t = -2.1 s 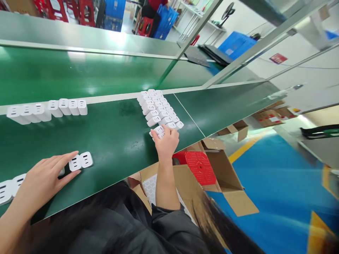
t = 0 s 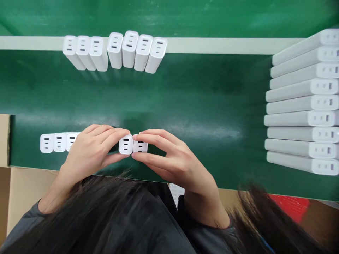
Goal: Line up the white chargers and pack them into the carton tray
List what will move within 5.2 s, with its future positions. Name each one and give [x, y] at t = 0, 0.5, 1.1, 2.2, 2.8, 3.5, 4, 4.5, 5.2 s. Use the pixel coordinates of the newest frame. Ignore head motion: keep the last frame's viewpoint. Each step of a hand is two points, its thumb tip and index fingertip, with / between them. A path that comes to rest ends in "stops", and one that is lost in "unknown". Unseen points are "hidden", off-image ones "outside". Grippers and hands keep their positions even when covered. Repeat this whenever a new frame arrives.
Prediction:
four white chargers: [66, 142] [66, 142] [66, 142] [66, 142] [66, 142] [69, 145] [78, 143] [82, 142] [36, 200]
three white chargers: [126, 145] [126, 145] [126, 145] [126, 145] [126, 145] [114, 143] [118, 140] [118, 140] [123, 136]
left hand: [128, 152]/[127, 134] [128, 157]/[127, 131] [45, 213]/[70, 134] [111, 156]/[104, 127] [110, 160]/[100, 124] [81, 151]/[76, 135] [91, 151]/[99, 126] [94, 148]/[95, 126] outside/[44, 176]
right hand: [142, 155]/[134, 158] [138, 153]/[125, 140] [123, 154]/[113, 134] [124, 151]/[113, 137] [124, 152]/[113, 138] [119, 159]/[110, 139] [119, 158]/[109, 139] [118, 157]/[107, 140] [108, 177]/[79, 187]

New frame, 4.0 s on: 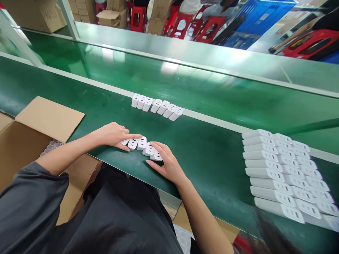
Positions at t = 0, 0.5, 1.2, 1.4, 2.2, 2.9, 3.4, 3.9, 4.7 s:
four white chargers: [123, 141] [125, 142] [100, 159] [89, 183] [22, 183] [69, 166] [31, 173] hidden hidden
left hand: [129, 150]/[140, 136] [132, 148]/[137, 135] [87, 149]/[103, 150] [72, 169]/[96, 172] outside outside unknown
right hand: [148, 160]/[149, 143] [147, 159]/[149, 143] [143, 166]/[138, 156] [110, 196]/[99, 180] [32, 182]/[14, 176] [71, 169]/[70, 172] [37, 161]/[32, 166] [152, 155]/[152, 139] [157, 162]/[159, 139]

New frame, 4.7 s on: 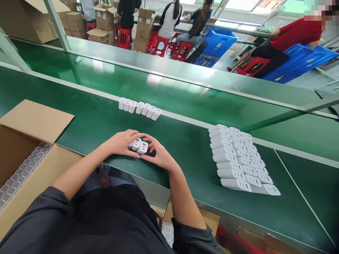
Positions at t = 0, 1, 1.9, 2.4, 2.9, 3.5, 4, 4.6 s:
three white chargers: [138, 145] [55, 169] [57, 179] [22, 185] hidden hidden hidden hidden
four white chargers: [131, 106] [131, 106] [131, 106] [131, 106] [131, 106] [131, 106] [127, 109] [117, 141]
two white chargers: [149, 111] [149, 111] [149, 111] [149, 111] [149, 111] [149, 111] [145, 113] [138, 142]
white charger: [157, 114] [157, 114] [157, 114] [157, 114] [157, 114] [157, 114] [155, 117] [149, 144]
left hand: [140, 157]/[145, 137] [28, 180]/[44, 165] outside outside unknown
right hand: [142, 155]/[143, 135] [55, 169]/[49, 165] [59, 180]/[61, 181] [23, 170]/[23, 171] [115, 135]/[113, 134] [117, 134]/[114, 134] [139, 114]/[138, 105] [134, 147]/[134, 134]

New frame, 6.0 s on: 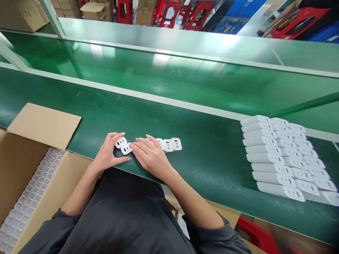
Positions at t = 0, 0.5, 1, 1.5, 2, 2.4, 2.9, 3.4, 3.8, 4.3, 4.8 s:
four white chargers: [125, 147] [127, 148] [133, 146] [139, 145] [130, 141] [125, 141] [126, 141] [128, 143] [133, 142] [134, 142] [129, 141]
two white chargers: [163, 145] [163, 145] [159, 145] [164, 145] [158, 144] [157, 142] [158, 143] [155, 146] [169, 145] [153, 145] [154, 146]
left hand: [128, 157]/[124, 134] [119, 156]/[135, 136] [137, 160]/[138, 133] [147, 156]/[144, 136] [139, 148]/[136, 137] [134, 147]/[132, 136] [134, 150]/[133, 135] [140, 150]/[140, 138] [140, 149]/[138, 138] [141, 150]/[138, 138] [136, 150]/[138, 132]
right hand: [134, 152]/[128, 146] [138, 156]/[136, 141] [152, 155]/[153, 134] [154, 151]/[154, 134] [149, 147]/[146, 140] [138, 146]/[144, 137] [147, 147]/[137, 137] [152, 151]/[146, 140] [168, 153]/[165, 134] [174, 151]/[171, 134] [163, 155]/[161, 139]

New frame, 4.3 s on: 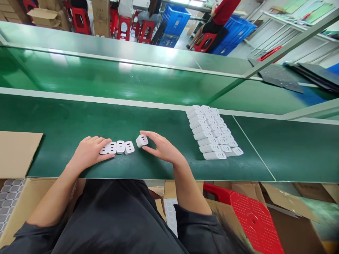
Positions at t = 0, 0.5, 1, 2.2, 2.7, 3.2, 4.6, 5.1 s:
white charger: [142, 140] [138, 146] [139, 145] [140, 149] [140, 149] [140, 148] [139, 148] [170, 136]
left hand: [114, 154]/[110, 143] [110, 155]/[108, 137] [101, 158]/[94, 132] [94, 157]/[90, 136] [94, 156]/[92, 137] [102, 157]/[100, 138] [116, 157]/[121, 144] [123, 156]/[131, 144]
right hand: [142, 148]/[137, 133] [135, 154]/[131, 139] [136, 153]/[133, 136] [135, 152]/[130, 139] [135, 153]/[130, 140] [135, 153]/[130, 139] [134, 153]/[132, 137] [163, 133]/[166, 126]

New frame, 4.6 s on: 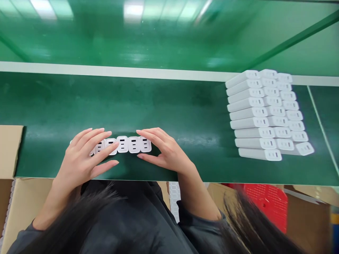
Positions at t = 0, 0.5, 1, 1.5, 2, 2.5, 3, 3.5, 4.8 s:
four white chargers: [94, 146] [94, 146] [94, 147] [94, 149] [94, 149] [60, 201] outside [37, 182] [69, 180]
two white chargers: [128, 145] [128, 145] [128, 145] [130, 144] [130, 141] [135, 134] [135, 134] hidden hidden
white charger: [146, 145] [193, 124] [195, 126] [195, 126] [195, 126] [195, 126] hidden hidden hidden
left hand: [113, 159]/[118, 145] [122, 155]/[133, 141] [104, 155]/[101, 131] [111, 157]/[105, 133] [108, 153]/[106, 135] [38, 167]/[76, 160] outside outside outside
right hand: [138, 153]/[135, 132] [183, 121]/[190, 110] [131, 155]/[125, 137] [130, 151]/[123, 137] [129, 154]/[123, 138] [82, 211]/[39, 204] [15, 248]/outside [46, 177]/[37, 186] [71, 178]/[74, 180]

